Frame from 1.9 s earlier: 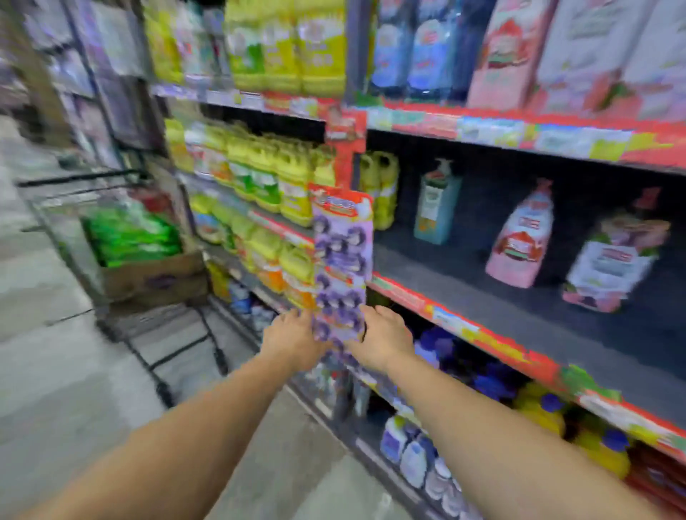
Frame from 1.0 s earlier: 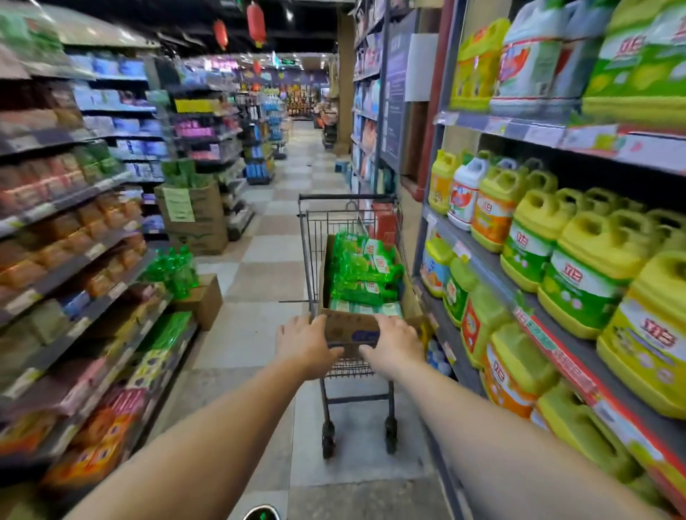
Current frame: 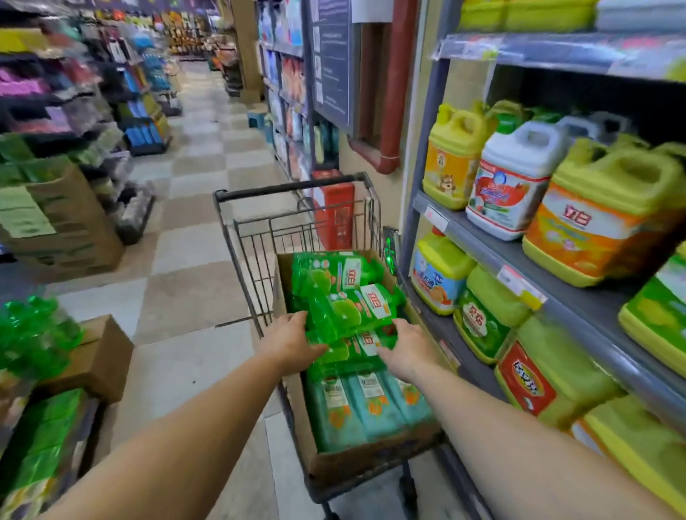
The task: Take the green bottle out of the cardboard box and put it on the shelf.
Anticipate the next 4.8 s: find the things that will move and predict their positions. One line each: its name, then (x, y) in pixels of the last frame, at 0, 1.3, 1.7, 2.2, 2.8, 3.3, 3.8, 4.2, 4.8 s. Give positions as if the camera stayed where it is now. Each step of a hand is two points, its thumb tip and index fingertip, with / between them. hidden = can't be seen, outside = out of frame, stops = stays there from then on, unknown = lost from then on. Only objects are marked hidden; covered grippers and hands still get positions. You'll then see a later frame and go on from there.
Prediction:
green dish soap pump bottle: (354, 311) (356, 299) (405, 322) outside hidden hidden hidden hidden hidden
left hand: (329, 343)/(303, 308) (341, 318)/(325, 295) (373, 352)/(370, 303) outside unknown
right hand: (377, 343)/(393, 321) (363, 303)/(383, 293) (416, 336)/(464, 307) unknown

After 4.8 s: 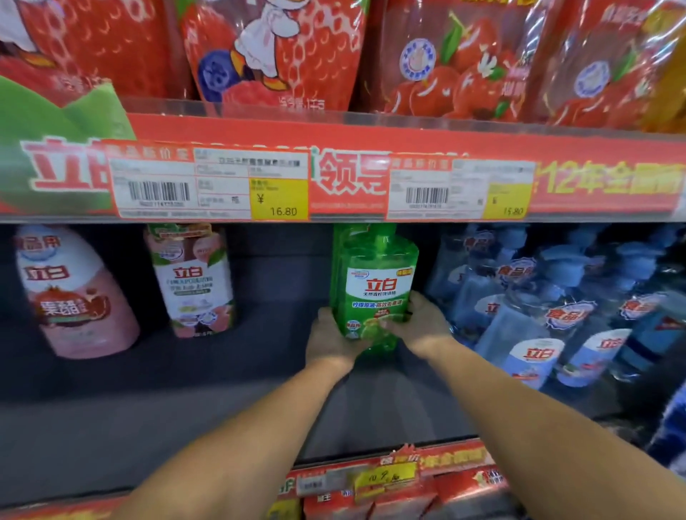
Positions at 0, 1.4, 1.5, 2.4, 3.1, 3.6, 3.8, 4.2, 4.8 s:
green dish soap pump bottle: (375, 292) hidden hidden hidden hidden hidden hidden hidden (362, 277)

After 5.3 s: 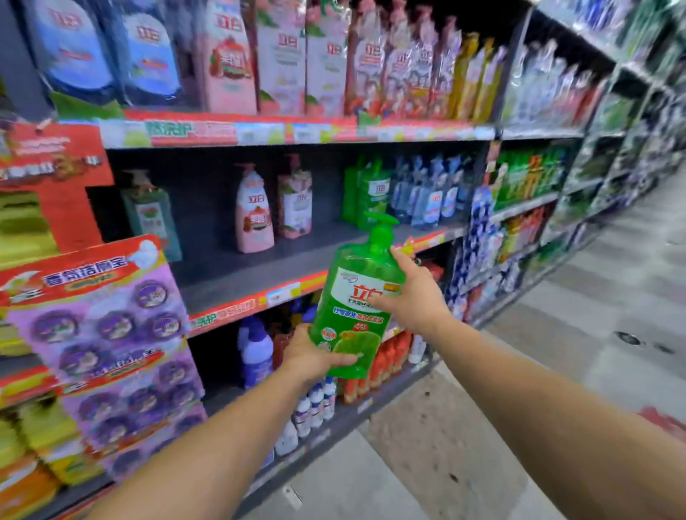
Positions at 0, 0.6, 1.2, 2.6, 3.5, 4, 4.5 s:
green dish soap pump bottle: (357, 306) (376, 210) (386, 206) hidden hidden hidden hidden
left hand: (365, 362)/(336, 338) (374, 246)/(355, 232) (397, 226)/(377, 230) (179, 393)/(118, 424) unknown
right hand: (366, 300)/(387, 247) (379, 205)/(392, 194) (392, 201)/(398, 192) (179, 380)/(154, 359) unknown

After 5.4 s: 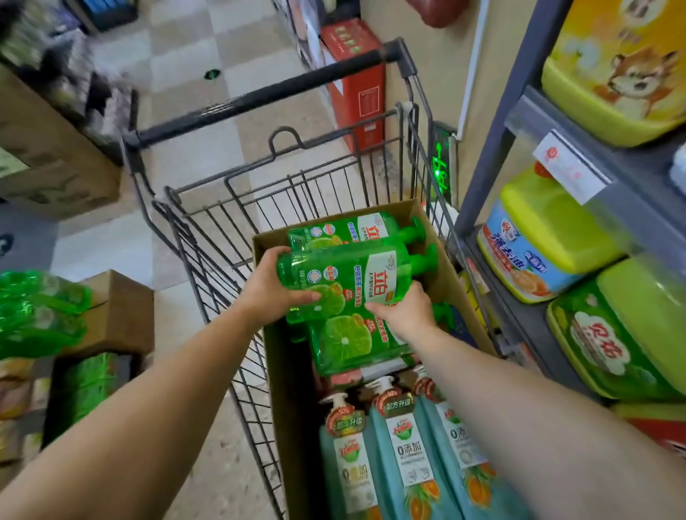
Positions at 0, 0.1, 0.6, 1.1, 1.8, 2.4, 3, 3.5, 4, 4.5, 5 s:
green dish soap pump bottle: (348, 281) (348, 282) (395, 415) hidden hidden hidden hidden hidden hidden hidden hidden
left hand: (319, 298)/(289, 252) (321, 302)/(287, 255) (350, 434)/(328, 322) unknown
right hand: (366, 305)/(397, 292) (366, 304)/(400, 288) (440, 414)/(517, 377) unknown

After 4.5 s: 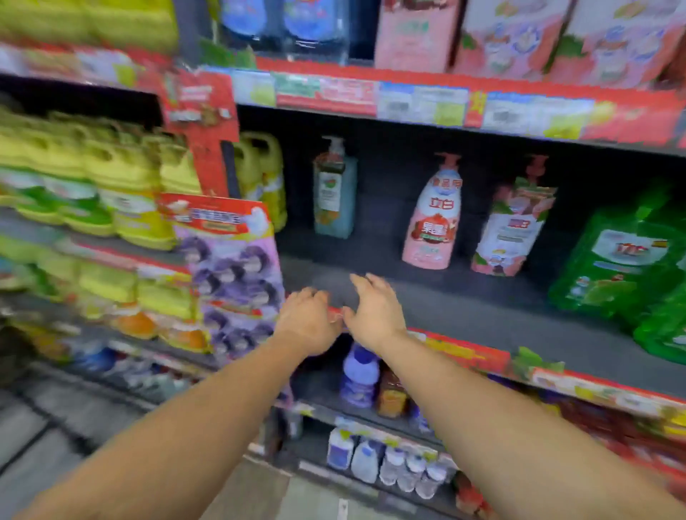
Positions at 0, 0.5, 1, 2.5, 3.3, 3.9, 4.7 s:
green dish soap pump bottle: hidden hidden hidden outside outside outside (360, 348)
left hand: (344, 316)/(325, 300) outside outside outside outside outside (337, 387)/(349, 323)
right hand: (342, 306)/(352, 274) outside outside outside outside outside/(19, 267) (368, 368)/(504, 346)

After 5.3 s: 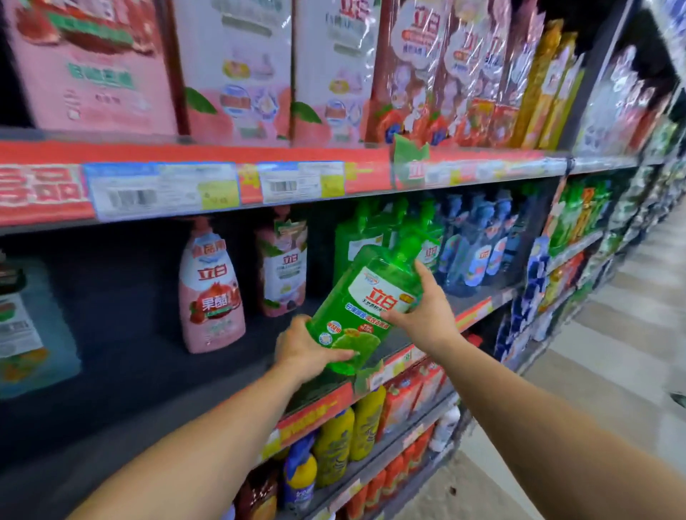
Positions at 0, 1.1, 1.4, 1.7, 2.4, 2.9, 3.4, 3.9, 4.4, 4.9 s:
green dish soap pump bottle: (368, 307) (398, 267) (398, 269) (398, 274) hidden hidden hidden hidden hidden hidden
left hand: (357, 352)/(318, 325) (390, 309)/(360, 306) (383, 315)/(347, 309) (315, 388)/(267, 380) unknown
right hand: (381, 315)/(414, 259) (404, 284)/(405, 272) (399, 294)/(404, 274) (327, 369)/(319, 331) unknown

